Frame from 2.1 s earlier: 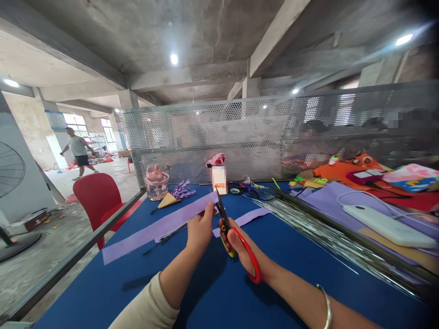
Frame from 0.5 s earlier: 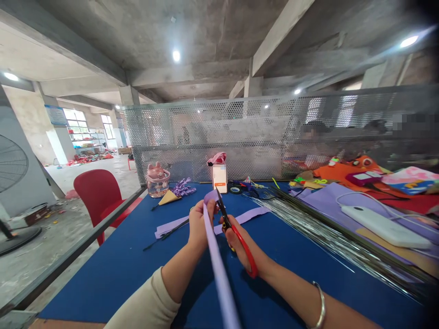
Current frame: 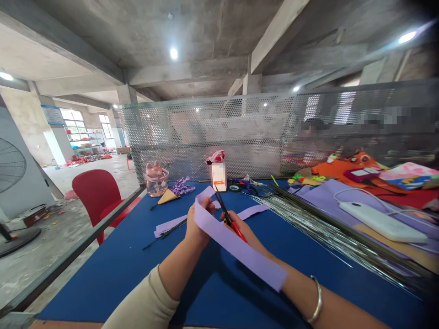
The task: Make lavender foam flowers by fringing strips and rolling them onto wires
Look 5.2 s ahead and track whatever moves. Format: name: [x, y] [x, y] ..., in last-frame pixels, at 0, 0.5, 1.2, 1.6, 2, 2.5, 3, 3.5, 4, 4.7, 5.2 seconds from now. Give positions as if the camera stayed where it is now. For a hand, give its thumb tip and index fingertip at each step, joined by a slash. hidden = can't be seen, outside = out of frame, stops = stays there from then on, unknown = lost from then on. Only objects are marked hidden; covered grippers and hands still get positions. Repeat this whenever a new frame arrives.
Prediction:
red-handled scissors: [228, 220] [248, 209] [259, 202] [259, 202] [256, 203] [260, 203] [252, 206] [248, 210] [250, 223] [251, 220] [253, 220]
long lavender foam strip: [223, 234] [236, 244] [218, 204] [222, 223] [235, 213] [224, 222] [232, 218] [213, 201] [223, 209] stops
left hand: [209, 195]/[210, 202] [234, 214]/[234, 224] [199, 195]/[205, 196] [218, 201]/[222, 219] [248, 230]/[237, 236] [218, 212]/[202, 202] [239, 221]/[234, 226] [216, 202]/[214, 209] [228, 209]/[225, 213] stops
right hand: [220, 225]/[220, 222] [233, 210]/[237, 203] [244, 204]/[247, 195] [244, 204]/[247, 196] [242, 208]/[243, 198] [245, 205]/[248, 196] [239, 209]/[241, 200] [245, 213]/[242, 215] [249, 232]/[240, 228] [247, 229]/[242, 226] [243, 229]/[244, 225]

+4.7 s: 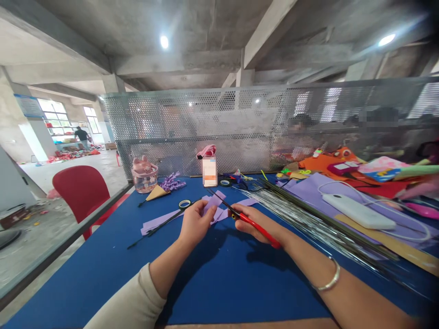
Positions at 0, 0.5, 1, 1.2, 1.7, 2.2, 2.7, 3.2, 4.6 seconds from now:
right hand: [234, 224]/[231, 220] [231, 224]/[232, 219] [233, 228]/[231, 217] [242, 233]/[233, 216] [235, 235]/[229, 217] [231, 234]/[229, 214] [231, 233]/[228, 215] [230, 230]/[229, 217] [233, 229]/[230, 217]

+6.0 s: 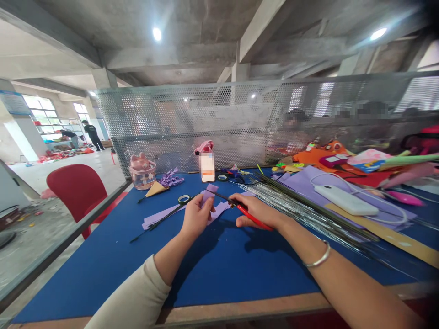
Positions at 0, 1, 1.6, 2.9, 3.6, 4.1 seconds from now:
right hand: [232, 224]/[227, 205] [230, 223]/[227, 209] [231, 221]/[228, 205] [230, 218]/[229, 209] [231, 215]/[229, 206] [230, 227]/[227, 207]

